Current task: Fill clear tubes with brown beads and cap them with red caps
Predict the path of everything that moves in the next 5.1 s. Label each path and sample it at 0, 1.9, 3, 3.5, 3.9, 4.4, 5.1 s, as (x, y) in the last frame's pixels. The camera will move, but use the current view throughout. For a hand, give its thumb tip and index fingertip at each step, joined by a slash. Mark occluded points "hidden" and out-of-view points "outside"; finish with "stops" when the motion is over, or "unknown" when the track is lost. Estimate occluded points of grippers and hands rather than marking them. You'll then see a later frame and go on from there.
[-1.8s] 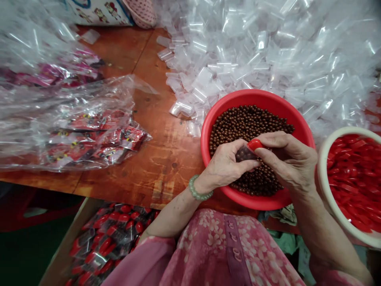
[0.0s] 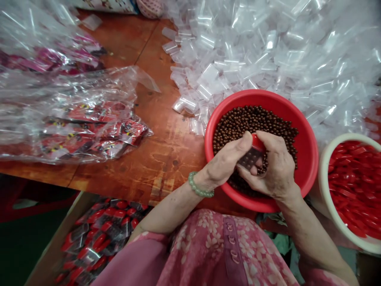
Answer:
clear plastic tube: (185, 106) (185, 106) (237, 162) (252, 133) (244, 147) (240, 163) (237, 154)
left hand: (259, 131)/(258, 159) (147, 173)/(152, 172) (242, 170)/(247, 159) (238, 159)/(240, 146) (228, 152)/(238, 148) (229, 164)/(246, 150) (244, 158)/(245, 153)
right hand: (240, 161)/(258, 129) (246, 162)/(248, 163) (239, 173)/(236, 166) (253, 136)/(252, 123) (242, 143)/(239, 142) (237, 157)/(241, 159) (238, 160)/(241, 165)

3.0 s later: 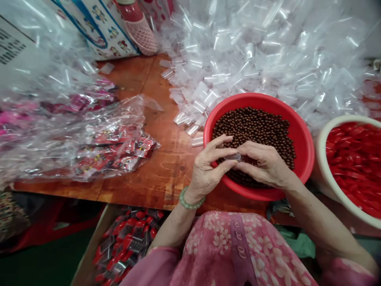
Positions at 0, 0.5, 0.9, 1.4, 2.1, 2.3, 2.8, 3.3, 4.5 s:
clear plastic tube: (233, 157) (246, 131) (242, 145) (238, 158) (234, 150) (232, 145) (237, 142) (241, 148) (243, 142)
left hand: (235, 161)/(238, 151) (232, 154)/(232, 142) (222, 149)/(230, 144) (227, 160)/(239, 145) (238, 152)/(238, 148) (236, 148)/(236, 144) (244, 150)/(238, 133) (250, 158)/(248, 150) (243, 154)/(253, 139)
right hand: (233, 164)/(231, 159) (246, 133)/(243, 122) (239, 141)/(237, 142) (235, 155)/(239, 156) (234, 156)/(239, 161) (243, 171)/(242, 169) (244, 164)/(243, 167) (249, 139)/(244, 140) unknown

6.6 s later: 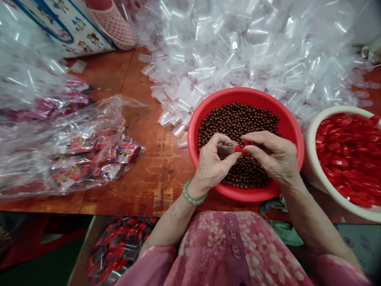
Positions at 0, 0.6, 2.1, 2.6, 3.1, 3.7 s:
clear plastic tube: (226, 149) (224, 148) (235, 155) (241, 159) (234, 158) (230, 153)
red cap: (241, 149) (237, 149) (235, 147) (241, 153) (240, 150) (232, 145)
left hand: (243, 153)/(231, 148) (239, 152)/(228, 146) (243, 160)/(234, 160) (245, 165)/(239, 164) (250, 164)/(240, 165) (252, 156)/(241, 158)
right hand: (243, 148)/(240, 140) (238, 155)/(231, 145) (240, 152)/(232, 145) (244, 158)/(238, 151) (241, 159)/(233, 144) (225, 166)/(226, 136)

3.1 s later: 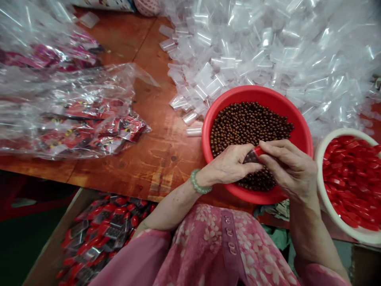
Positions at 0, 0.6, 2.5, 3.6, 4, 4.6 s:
red cap: (259, 150) (254, 143) hidden hidden hidden hidden
clear plastic tube: (194, 132) (194, 132) (194, 132) (196, 149) (239, 184) (243, 168)
left hand: (266, 166)/(254, 165) (275, 159)/(258, 158) (96, 206)/(107, 208) (200, 157)/(199, 140) (238, 197)/(242, 150) (224, 138)/(229, 127)
right hand: (258, 159)/(257, 142) (238, 163)/(251, 132) (238, 165)/(241, 155) (236, 169)/(228, 158) (241, 206)/(224, 176) (250, 151)/(245, 155)

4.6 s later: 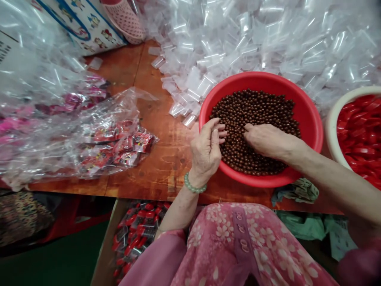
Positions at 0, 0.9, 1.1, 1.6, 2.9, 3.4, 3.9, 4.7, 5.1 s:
clear plastic tube: (239, 153) (241, 133) (240, 133) (241, 133) (240, 133) (236, 132) (237, 132) (226, 133) (225, 135)
left hand: (217, 129)/(221, 119) (249, 139)/(248, 123) (250, 137)/(247, 127) (250, 137)/(247, 131) (247, 142)/(245, 133) (226, 117)/(244, 127) (246, 137)/(242, 131) (247, 133)/(235, 131) (246, 136)/(235, 132)
right hand: (252, 137)/(249, 143) (245, 142)/(226, 123) (244, 140)/(229, 121) (245, 140)/(251, 128) (292, 146)/(281, 122) unknown

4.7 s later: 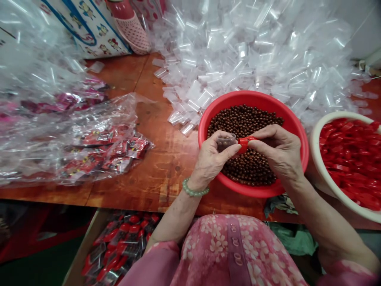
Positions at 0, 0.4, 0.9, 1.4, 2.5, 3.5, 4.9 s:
red cap: (245, 144) (242, 148) (240, 133) (237, 139) (230, 137) (230, 135) hidden
left hand: (245, 145)/(233, 142) (245, 147)/(234, 143) (251, 153)/(243, 147) (253, 153)/(244, 151) (247, 148)/(244, 154) (241, 143)/(239, 150) (130, 200)/(131, 189)
right hand: (247, 142)/(254, 140) (243, 151)/(243, 144) (242, 138)/(243, 132) (238, 146)/(237, 142) (225, 157)/(223, 131) (227, 154)/(226, 125) (236, 156)/(235, 151)

